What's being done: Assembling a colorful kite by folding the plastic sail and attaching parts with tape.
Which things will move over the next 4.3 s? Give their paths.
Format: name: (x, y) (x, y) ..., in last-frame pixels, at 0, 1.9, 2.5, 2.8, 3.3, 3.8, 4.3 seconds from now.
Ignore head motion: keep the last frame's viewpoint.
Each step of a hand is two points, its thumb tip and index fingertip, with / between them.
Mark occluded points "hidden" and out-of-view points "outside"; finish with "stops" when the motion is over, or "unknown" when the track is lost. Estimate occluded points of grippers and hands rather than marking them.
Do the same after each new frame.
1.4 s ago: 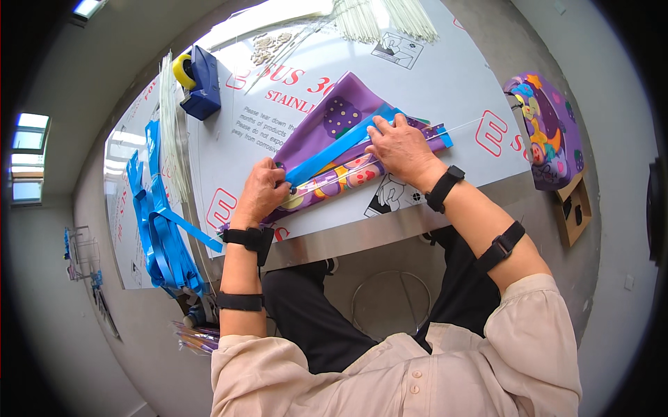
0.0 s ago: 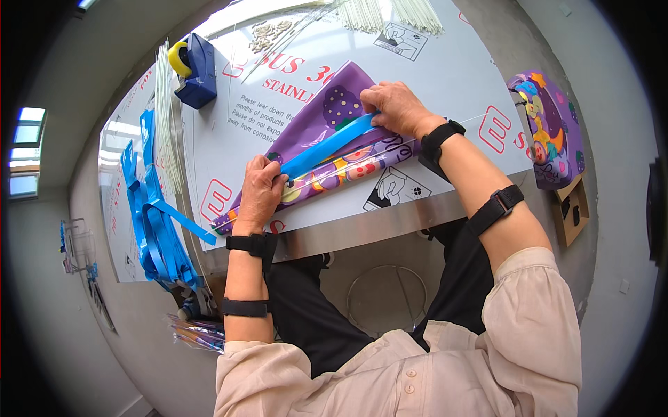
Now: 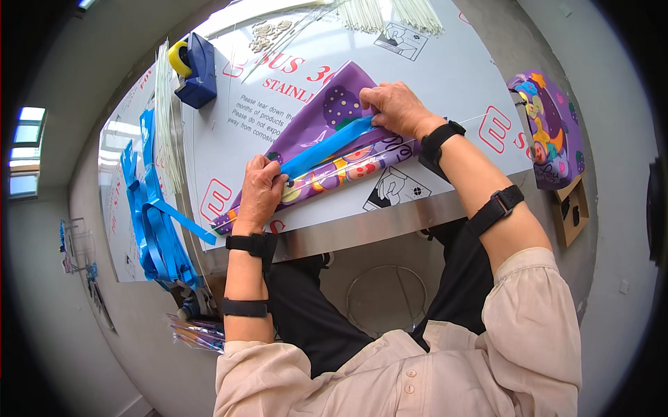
left hand: (284, 177)/(276, 177) (282, 176)/(277, 175) (282, 177)/(276, 176) (281, 178)/(275, 176) (280, 174)/(281, 167) (301, 204)/(290, 174) (290, 194)/(288, 172)
right hand: (374, 121)/(368, 112) (372, 120)/(366, 118) (360, 178)/(344, 136) (383, 162)/(365, 132) (387, 148)/(366, 133) (389, 145)/(369, 130) (392, 143)/(373, 128)

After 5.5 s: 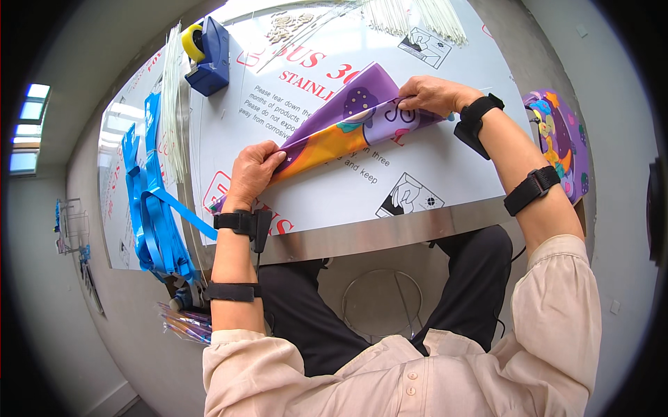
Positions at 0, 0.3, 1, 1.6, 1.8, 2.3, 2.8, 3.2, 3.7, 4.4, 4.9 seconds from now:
purple patterned kite with blue tail: (340, 133) (342, 134) (342, 136) (346, 136) (345, 137) (327, 143) (334, 141) (330, 126) stops
left hand: (283, 155)/(280, 158) (286, 154)/(280, 157) (297, 161)/(298, 149) (318, 181)/(316, 151) (319, 183)/(315, 151) (275, 211)/(266, 174) (298, 177)/(297, 152) (277, 152)/(274, 150) (277, 146)/(273, 140) (285, 150)/(288, 140) (287, 143)/(282, 137)
right hand: (400, 108)/(404, 109) (402, 110)/(407, 108) (395, 111)/(402, 105) (421, 105)/(425, 97) (417, 97)/(417, 84) (385, 165)/(368, 130) (398, 134)/(375, 118) (394, 105)/(396, 102) (383, 94)/(381, 83) (381, 107)/(381, 104) (373, 101)/(366, 90)

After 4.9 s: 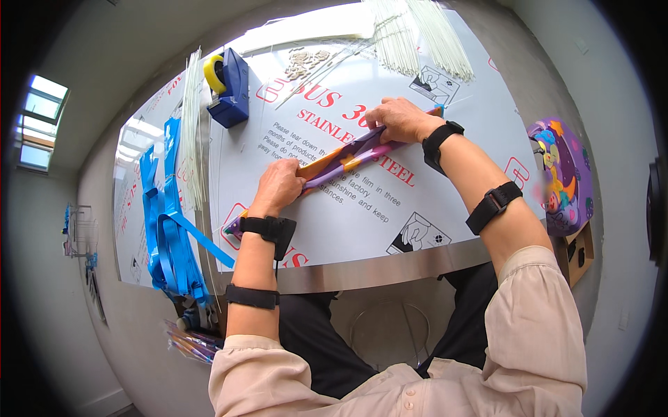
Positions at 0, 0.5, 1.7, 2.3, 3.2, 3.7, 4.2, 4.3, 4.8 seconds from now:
purple patterned kite with blue tail: (339, 162) (325, 140) (269, 130) (275, 129) (287, 135) (224, 177) (254, 225) (251, 229) (245, 240)
clear plastic sleeve: hidden hidden (302, 31) outside outside (515, 169) (533, 81) (548, 79) (427, 132)
left hand: (301, 180)/(296, 174) (298, 200)/(283, 191) (286, 177)/(288, 168) (293, 173)/(296, 164) (304, 168)/(304, 162) (251, 231)/(253, 213) (279, 272)/(281, 261) (275, 276)/(276, 264) (257, 283)/(259, 268)
right hand: (383, 140)/(376, 130) (399, 173)/(408, 167) (335, 28)/(343, 25) (374, 9)/(377, 11) (496, 1)/outside (531, 146)/(525, 150) (536, 105)/(533, 102) (541, 96)/(540, 91) (481, 77)/(479, 77)

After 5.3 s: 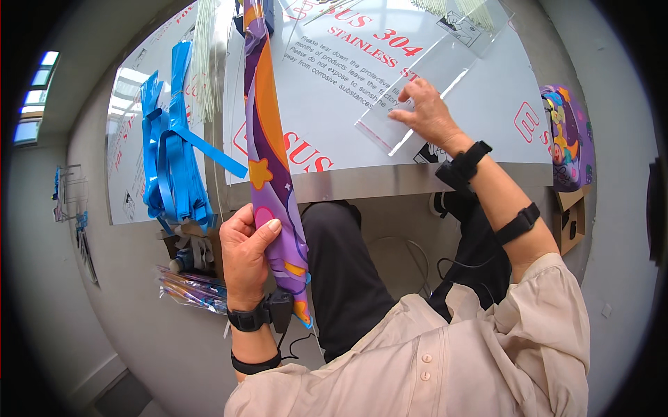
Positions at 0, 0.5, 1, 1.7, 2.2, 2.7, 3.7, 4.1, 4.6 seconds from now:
purple patterned kite with blue tail: (266, 167) (286, 231) (333, 251) (339, 253) (339, 239) (386, 163) (429, 115) (441, 95) (453, 78)
left hand: (277, 220)/(279, 203) (295, 290)/(292, 289) (317, 315)/(314, 316) (306, 321)/(298, 319) (306, 308)/(301, 305) (370, 215)/(372, 211) (404, 212)/(408, 209) (409, 171)/(415, 177) (435, 180)/(440, 185)
right hand: (392, 112)/(403, 98) (381, 138)/(393, 124) (395, 120)/(396, 118) (397, 120)/(398, 117) (395, 132)/(398, 131) (396, 185)/(389, 179) (432, 105)/(417, 105) (439, 103)/(423, 104) (446, 92)/(425, 93)

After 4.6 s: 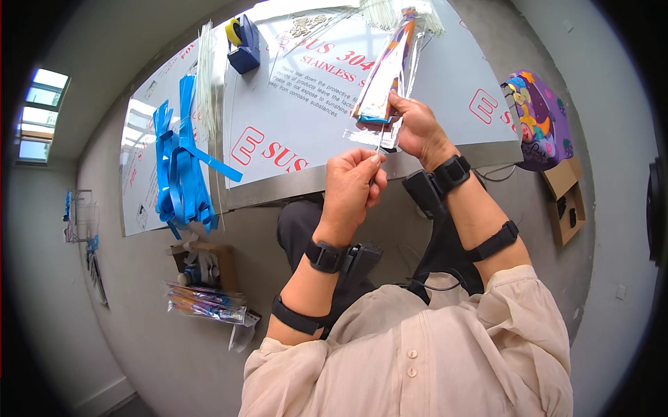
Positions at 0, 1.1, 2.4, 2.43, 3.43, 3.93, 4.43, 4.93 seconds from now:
purple patterned kite with blue tail: (386, 75) (401, 69) (399, 69) (403, 68) (397, 61) stops
clear plastic sleeve: (388, 73) (399, 78) (396, 90) (399, 89) (398, 80) stops
left hand: (379, 156)/(385, 160) (379, 175)/(373, 178) (379, 148)/(371, 146) (383, 148)/(375, 146) (383, 121)/(381, 126) (227, 101)/(269, 86) (139, 145)/(161, 113) (133, 156)/(146, 123)
right hand: (390, 90)/(374, 95) (385, 144)/(370, 148) (397, 128)/(387, 131) (402, 123)/(392, 125) (401, 90)/(397, 92) (394, 94)/(394, 94) (384, 97)/(384, 98) (386, 93)/(391, 92)

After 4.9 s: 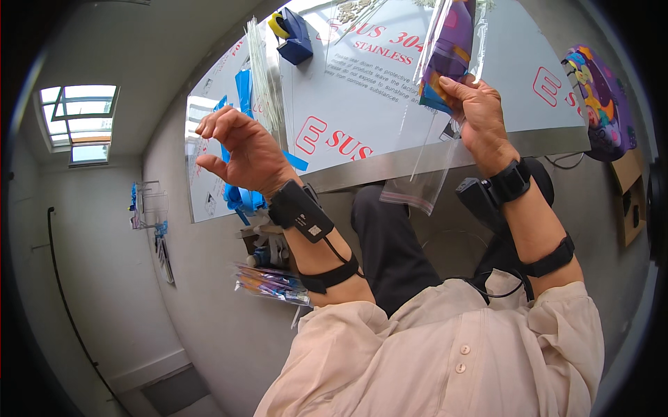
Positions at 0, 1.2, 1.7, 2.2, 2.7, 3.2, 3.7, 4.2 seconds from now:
purple patterned kite with blue tail: (451, 40) (487, 8) (478, 22) (446, 86) (454, 113) (445, 112) (431, 116) (425, 119)
clear plastic sleeve: (447, 63) (482, 16) (479, 26) (446, 91) (451, 115) (438, 115) (427, 118) (419, 121)
left hand: (189, 160)/(197, 129) (440, 75)/(430, 70) (405, 86)/(400, 87) (364, 129)/(362, 129) (353, 149)/(351, 144) (358, 135)/(355, 120) (399, 157)/(390, 122) (371, 163)/(354, 137)
right hand: (441, 76)/(447, 75) (444, 81)/(441, 72) (433, 55)/(435, 49) (504, 45)/(505, 44) (393, 123)/(388, 96) (413, 139)/(396, 112) (447, 122)/(434, 95) (505, 105)/(499, 78)

